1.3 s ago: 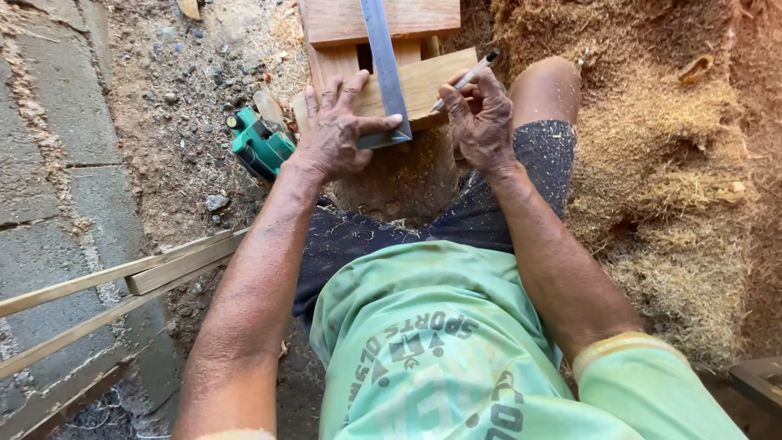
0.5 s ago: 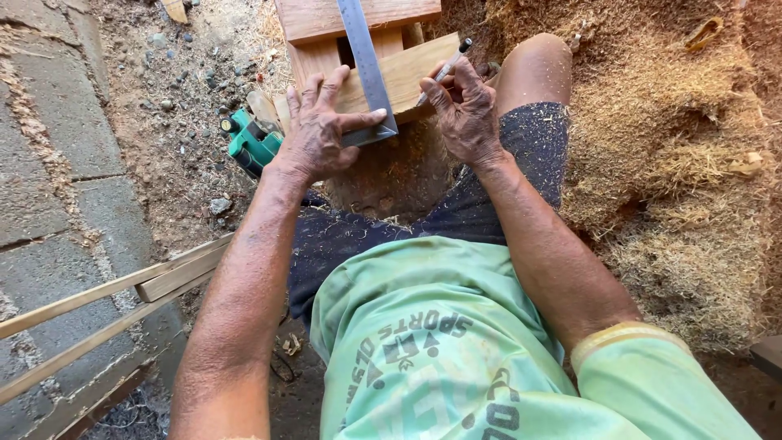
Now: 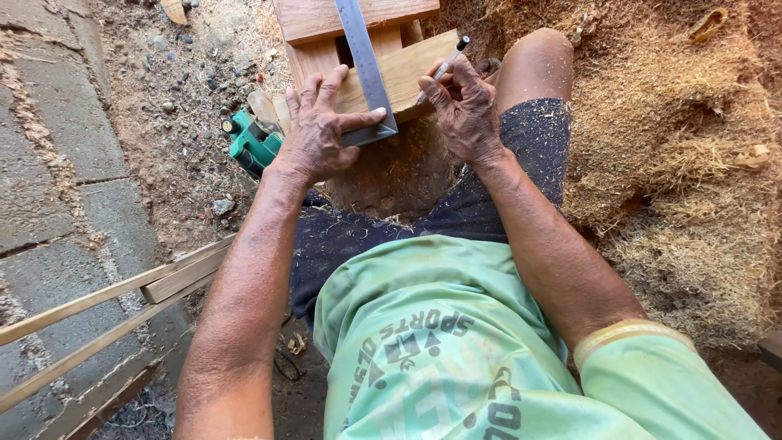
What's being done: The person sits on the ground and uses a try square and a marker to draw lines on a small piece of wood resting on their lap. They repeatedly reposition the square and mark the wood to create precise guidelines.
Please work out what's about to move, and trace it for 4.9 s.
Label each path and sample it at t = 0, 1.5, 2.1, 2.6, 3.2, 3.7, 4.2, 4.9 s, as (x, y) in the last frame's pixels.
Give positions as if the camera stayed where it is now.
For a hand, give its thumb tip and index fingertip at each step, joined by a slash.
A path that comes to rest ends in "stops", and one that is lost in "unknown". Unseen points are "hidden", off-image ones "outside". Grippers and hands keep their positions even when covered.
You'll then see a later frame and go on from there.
metal try square: (367, 67) (387, 49) (389, 45) (386, 32) (380, 29) (381, 35) (355, 46) (399, 38)
white pen with black cap: (444, 68) (446, 73) (447, 71) (457, 65) (425, 72) (459, 135) (498, 103) (497, 101)
left hand: (348, 151)/(381, 117) (371, 145)/(407, 112) (375, 145)/(408, 110) (373, 143)/(409, 109) (367, 147)/(408, 112) (368, 149)/(410, 116) (350, 161)/(380, 124) (386, 148)/(417, 111)
right hand: (423, 83)/(428, 76) (427, 84)/(439, 79) (427, 86)/(439, 80) (449, 54)/(449, 50) (409, 71)/(411, 53) (444, 142)/(444, 136) (484, 97)/(479, 100) (484, 96)/(479, 98)

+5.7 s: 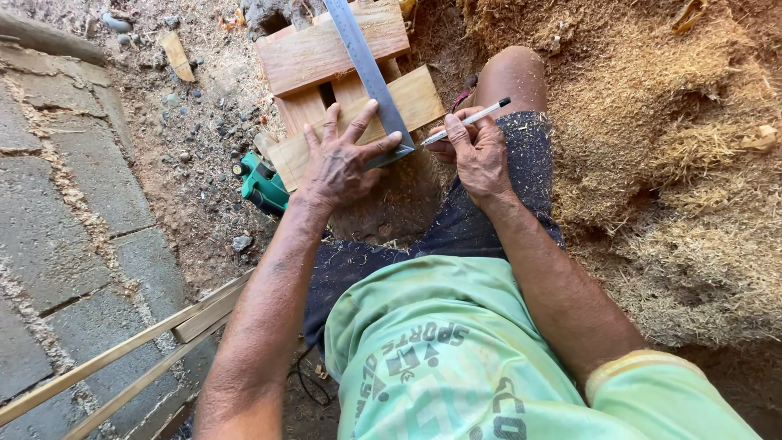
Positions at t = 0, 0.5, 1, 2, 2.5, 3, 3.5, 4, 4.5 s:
metal try square: (371, 77) (369, 68) (368, 65) (369, 67) (368, 65) (365, 72) (365, 70) (241, 147) (249, 148)
white pen with black cap: (466, 122) (468, 117) (474, 106) (461, 108) (448, 103) (409, 101) (448, 148) (458, 72) (450, 84)
left hand: (377, 179)/(399, 140) (378, 177)/(399, 138) (376, 175)/(398, 137) (376, 176)/(401, 138) (375, 175)/(400, 139) (371, 177)/(400, 142) (372, 179)/(401, 145) (281, 193)/(276, 200) (285, 181)/(270, 183)
right hand: (452, 120)/(450, 124) (449, 116)/(448, 119) (457, 99)/(456, 93) (449, 100)/(444, 98) (437, 97)/(435, 92) (391, 94)/(390, 84) (437, 148)/(435, 147) (445, 78)/(444, 89) (432, 102)/(431, 86)

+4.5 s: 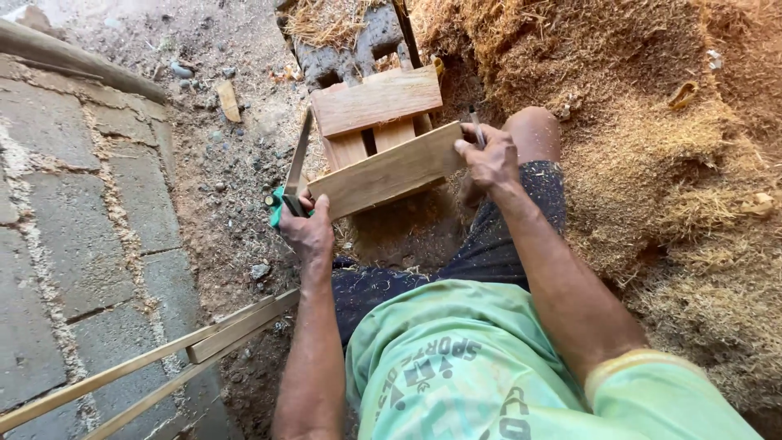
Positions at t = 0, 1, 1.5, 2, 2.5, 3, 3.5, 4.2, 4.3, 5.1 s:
metal try square: (296, 169) (251, 207) (314, 171) (322, 162) (322, 161) (322, 158) (320, 158) (322, 159) (321, 160) (312, 180)
white pen with black cap: (477, 130) (459, 144) (458, 121) (433, 118) (431, 116) (434, 111) (439, 109) (451, 110) (456, 111) (463, 128)
left hand: (322, 200)/(309, 201) (195, 263)/(208, 260) (261, 188)/(265, 201) (266, 171)/(269, 188) (266, 169)/(270, 187) (266, 169)/(268, 185) (265, 169)/(266, 184) (268, 170)/(268, 187) (265, 173)/(268, 188) (257, 213)/(268, 226)
right hand: (460, 143)/(460, 130) (443, 139)/(448, 156) (437, 133)/(438, 126) (417, 136)/(421, 135) (414, 134)/(419, 131) (416, 132)/(419, 127) (424, 127)/(423, 124) (431, 130)/(437, 115) (434, 133)/(443, 113) (441, 138)/(447, 140)

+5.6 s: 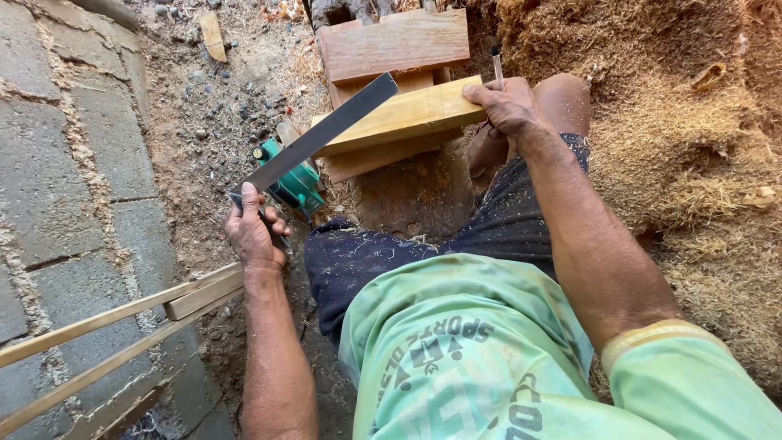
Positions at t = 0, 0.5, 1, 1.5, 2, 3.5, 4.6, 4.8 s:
metal try square: (308, 144) (238, 124) (300, 109) (412, 82) (425, 80) stops
white pen with black cap: (497, 68) (513, 97) (491, 90) (487, 92) (487, 94) (485, 94) (474, 99) (461, 103)
left hand: (245, 186)/(259, 201) (177, 203)/(218, 182) (359, 197)/(343, 173) (411, 164)/(424, 142) (420, 162)/(437, 141) (421, 169)/(435, 142) stops
right hand: (467, 89)/(474, 106) (477, 116)/(479, 88) (468, 105)/(469, 95) (465, 104)/(465, 101) (459, 110)/(459, 102) (455, 114)/(462, 104) (463, 89)/(463, 77) (449, 95)/(449, 82)

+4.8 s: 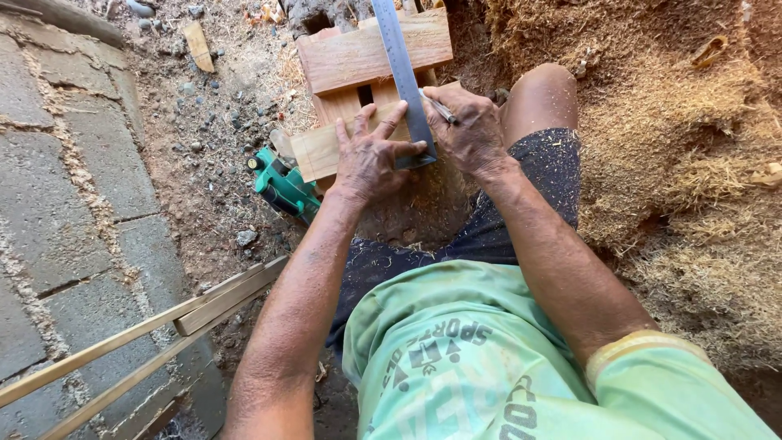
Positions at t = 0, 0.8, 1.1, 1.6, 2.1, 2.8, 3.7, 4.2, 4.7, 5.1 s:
metal try square: (407, 86) (358, 120) (218, 164) (197, 181) (353, 78) (386, 58) (387, 52) (388, 48) (382, 52) (382, 52)
white pen with black cap: (439, 108) (511, 83) (462, 86) (475, 80) (481, 78) (492, 98) (491, 98) (492, 97) (490, 97) (456, 124)
left hand: (408, 178)/(423, 150) (350, 182)/(339, 173) (223, 242)/(238, 243) (279, 231)/(264, 221) (391, 167)/(394, 137) (401, 159)/(419, 125) (411, 155)/(420, 120) (407, 153)/(420, 122) (403, 159)/(416, 126) (402, 160)/(418, 128)
right hand: (425, 101)/(425, 87) (492, 92)/(485, 117) (442, 108)/(450, 104) (441, 118)/(444, 89) (448, 97)/(444, 68) (454, 103)/(456, 76) (455, 102)/(457, 75) (457, 101)/(457, 74) (471, 87)/(455, 82) (437, 119)/(433, 101)

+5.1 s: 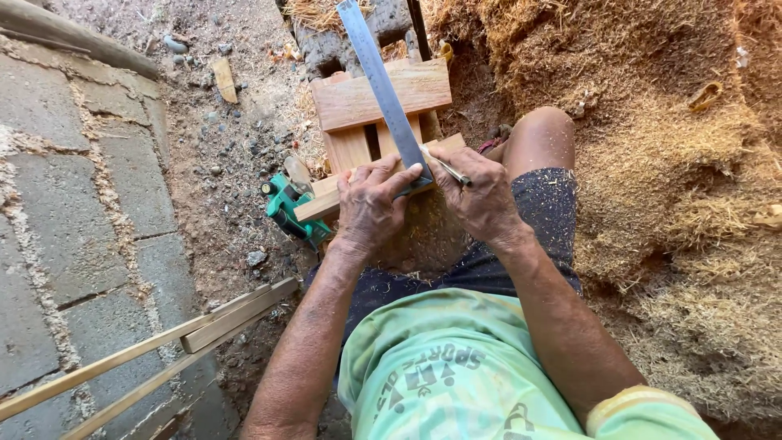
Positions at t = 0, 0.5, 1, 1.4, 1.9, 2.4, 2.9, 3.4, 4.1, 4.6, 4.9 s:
metal try square: (386, 100) (394, 118) (264, 181) (311, 327) (312, 304) (301, 300) (276, 240) (329, 182) (308, 170) (306, 177) (304, 181)
white pen with black cap: (450, 170) (499, 182) (397, 218) (356, 220) (373, 209) (372, 212) (360, 239) (387, 269) (365, 263) (359, 252) (353, 253)
small light wooden board: (380, 177) (383, 177) (385, 186) (387, 183) (391, 183) (396, 189) (391, 183) stops
left hand: (402, 197)/(417, 169) (406, 193)/(411, 168) (267, 250)/(254, 252) (332, 332)/(313, 343) (351, 317)/(332, 327) (327, 324)/(326, 330) (320, 290)/(315, 274) (373, 293)/(350, 276) (351, 230)/(351, 227) (351, 225)/(354, 223) (346, 225)/(350, 218)
right hand: (433, 165)/(430, 149) (483, 177)/(478, 189) (405, 215)/(402, 193) (378, 206)/(353, 179) (390, 208)/(355, 184) (376, 209)/(364, 191) (339, 267)/(333, 229) (390, 272)/(365, 247) (370, 238)/(352, 217) (369, 235)/(333, 229) (372, 234)/(330, 225)

